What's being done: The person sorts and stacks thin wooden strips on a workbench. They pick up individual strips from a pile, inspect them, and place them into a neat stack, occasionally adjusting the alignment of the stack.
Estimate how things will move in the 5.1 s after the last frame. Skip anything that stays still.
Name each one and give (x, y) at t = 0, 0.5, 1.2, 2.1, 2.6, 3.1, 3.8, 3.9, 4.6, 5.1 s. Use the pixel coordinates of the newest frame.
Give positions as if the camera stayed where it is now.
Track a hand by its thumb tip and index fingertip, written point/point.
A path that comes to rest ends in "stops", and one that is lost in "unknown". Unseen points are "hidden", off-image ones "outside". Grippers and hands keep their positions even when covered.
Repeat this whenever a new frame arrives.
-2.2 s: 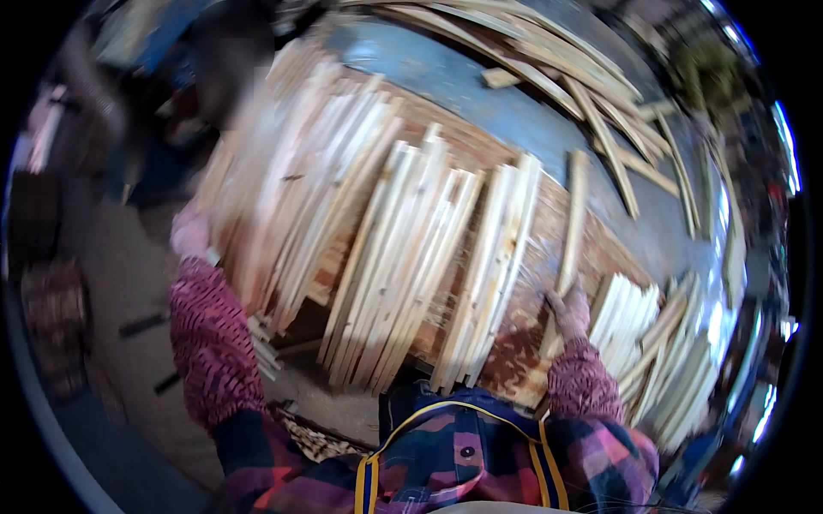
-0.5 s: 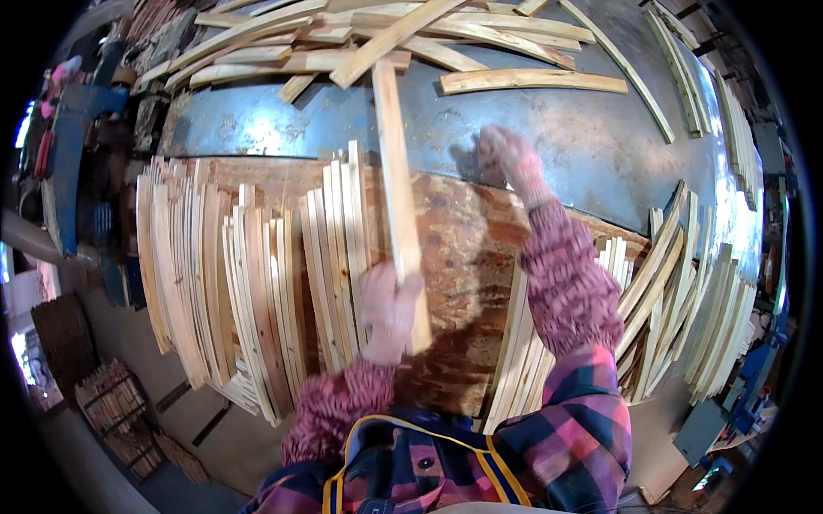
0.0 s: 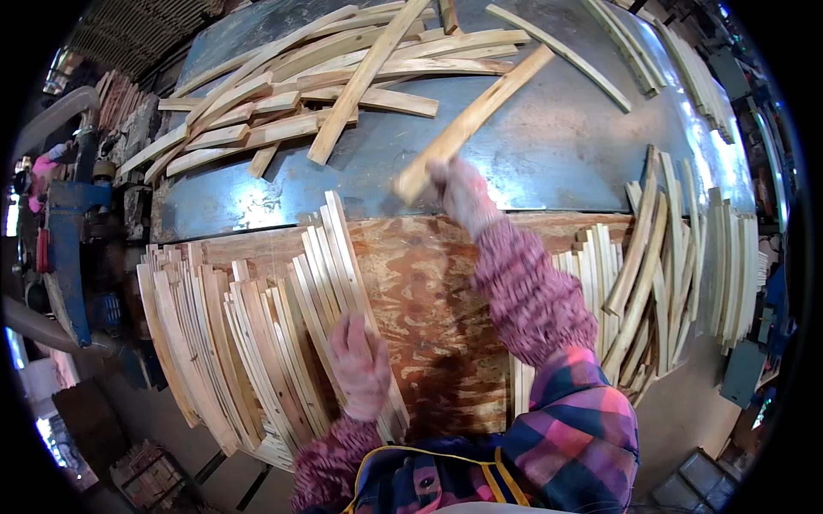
yellowish wooden strip: (476, 118) (675, 240) (668, 248) stops
long yellowish wooden strip: (366, 75) (366, 75) (394, 132) (269, 387) hidden hidden hidden hidden hidden hidden
pale wooden strip: hidden hidden (308, 163) (294, 205) (344, 328) (345, 362) hidden hidden hidden hidden
pale wooden strip: (375, 98) (375, 98) (361, 106) (340, 400) (340, 400) (424, 336) (405, 333) (405, 333) (392, 311) (396, 321)
yellowish wooden strip: hidden hidden hidden (497, 172) (497, 172) (497, 172) (506, 165) (494, 204) (506, 290) (377, 270)
left hand: (382, 340)/(362, 317) (380, 252)/(371, 231) (419, 272)/(415, 255) (327, 437)/(297, 423) (380, 359)/(380, 338) (413, 376)/(386, 354) (407, 346)/(431, 337) (404, 348)/(413, 337) (422, 370)/(398, 338) (335, 339)/(322, 327)
right hand: (431, 163)/(430, 164) (667, 324)/(667, 315) (418, 137)/(424, 116) (371, 286)/(391, 243) (405, 381)/(404, 369) (455, 331)/(459, 300) (477, 191)/(487, 190) (480, 224)/(476, 216) (511, 347)/(509, 328) (509, 207)/(513, 169)

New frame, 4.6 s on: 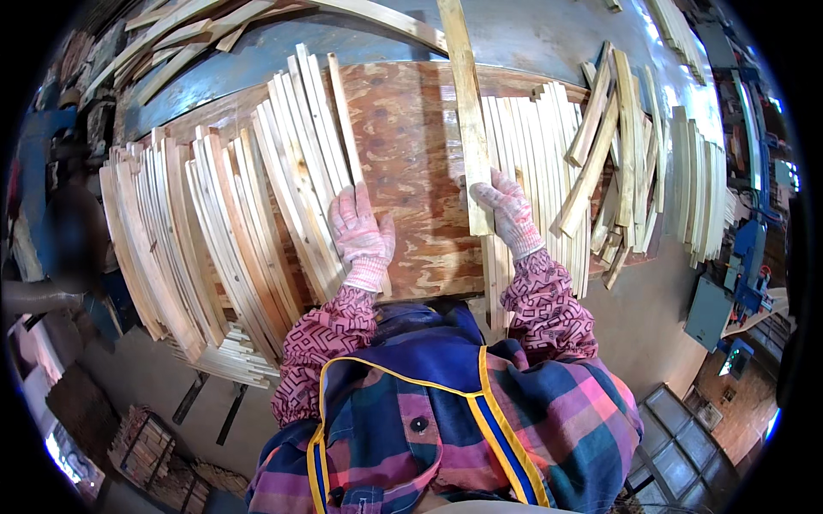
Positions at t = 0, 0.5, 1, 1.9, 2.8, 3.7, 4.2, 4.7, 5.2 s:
yellowish wooden strip: (467, 109) (338, 87) (195, 157) (157, 281) hidden hidden hidden hidden hidden
pale wooden strip: (383, 18) (383, 18) (374, 11) (404, 157) (279, 197) hidden hidden hidden hidden
pale wooden strip: hidden hidden hidden (362, 20) (411, 20) (363, 160) (370, 173) hidden hidden
bundle of wooden strips: (306, 167) (306, 167) (306, 167) (306, 167) (306, 167) (329, 182) (335, 183) (352, 110) (422, 238)
left hand: (385, 219)/(358, 182) (292, 183)/(279, 175) (224, 219)/(218, 218) (144, 284)/(124, 271) (313, 267)/(290, 248) (324, 239)/(293, 223) (313, 181)/(281, 190) (266, 109)/(236, 79) (365, 261)/(342, 232)
right hand: (477, 185)/(472, 172) (464, 57)/(468, 27) (434, 61)/(436, 42) (425, 208)/(423, 204) (451, 71)/(460, 53) (381, 226)/(384, 185) (358, 157)/(384, 122) (390, 68)/(420, 48) (440, 222)/(457, 164)

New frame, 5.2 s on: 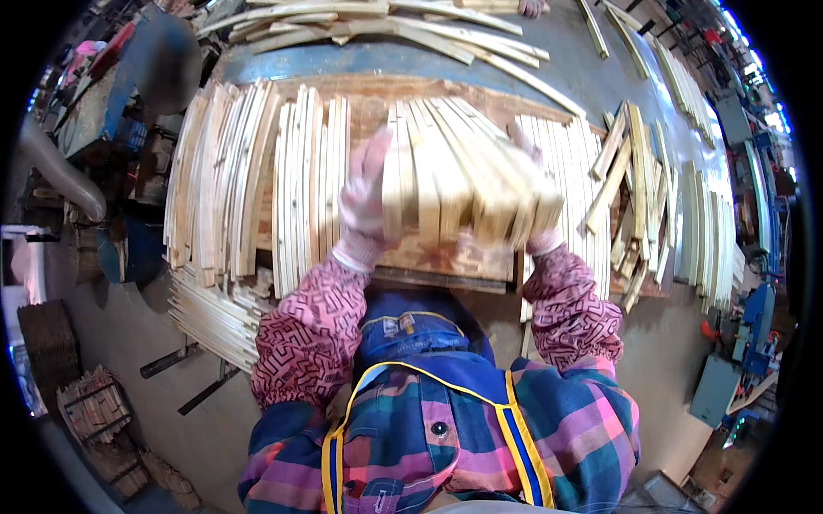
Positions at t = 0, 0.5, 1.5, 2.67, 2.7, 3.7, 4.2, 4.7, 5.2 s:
bundle of wooden strips: (463, 167) (434, 200) (417, 200) (548, 211) (563, 210) (592, 216) (598, 157) stops
pale wooden strip: hidden hidden hidden hidden hidden (399, 29) (400, 27) (418, 41) (411, 106)
left hand: (410, 181)/(398, 146) (386, 261)/(391, 232) (388, 263)/(379, 240) (527, 263)/(500, 219) (539, 264)/(516, 220) (537, 238)/(524, 209) (372, 62)/(341, 63) (375, 81)/(370, 79) (424, 132)/(420, 125)
right hand: (478, 170)/(494, 132) (500, 235)/(502, 216) (626, 174)/(634, 173) (559, 259)/(568, 224) (575, 258)/(583, 223) (623, 240)/(625, 233) (475, 78)/(479, 58) (470, 80)/(466, 92) (462, 126)/(455, 129)

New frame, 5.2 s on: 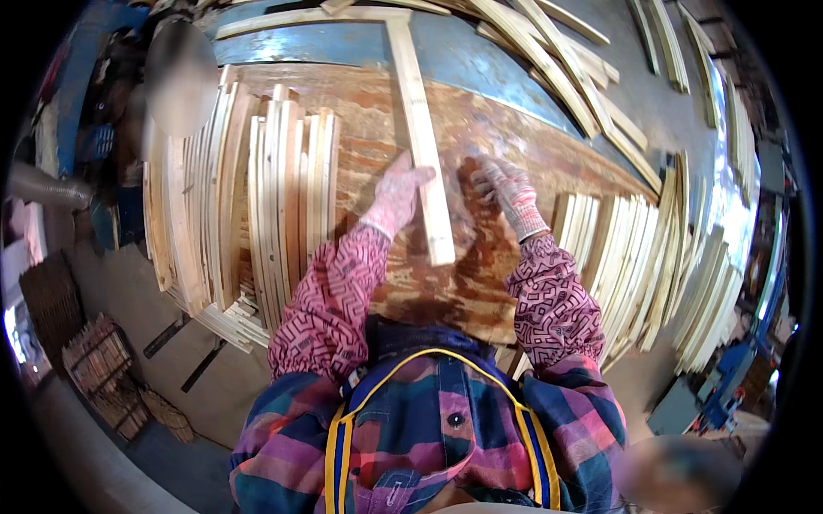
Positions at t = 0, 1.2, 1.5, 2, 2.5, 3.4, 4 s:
pale wooden strip: (419, 135) (238, 172) (286, 191) (285, 206) stops
pale wooden strip: hidden (443, 146) (426, 137) (425, 188) (389, 164) (395, 153) (395, 153)
pale wooden strip: hidden hidden hidden hidden (555, 59) (438, 144) (425, 180)
pair of wooden strips: hidden hidden hidden hidden hidden (499, 34) (497, 137)
left hand: (432, 171)/(429, 151) (240, 242)/(211, 214) (295, 259)/(258, 228) (429, 224)/(406, 205) (410, 226)/(396, 193) (439, 157)/(444, 152) (426, 182)/(440, 183)
right hand: (484, 162)/(475, 160) (488, 222)/(486, 220) (465, 236)/(486, 198) (438, 258)/(440, 240) (619, 159)/(616, 141) (507, 76)/(526, 57) (510, 240)/(534, 209)

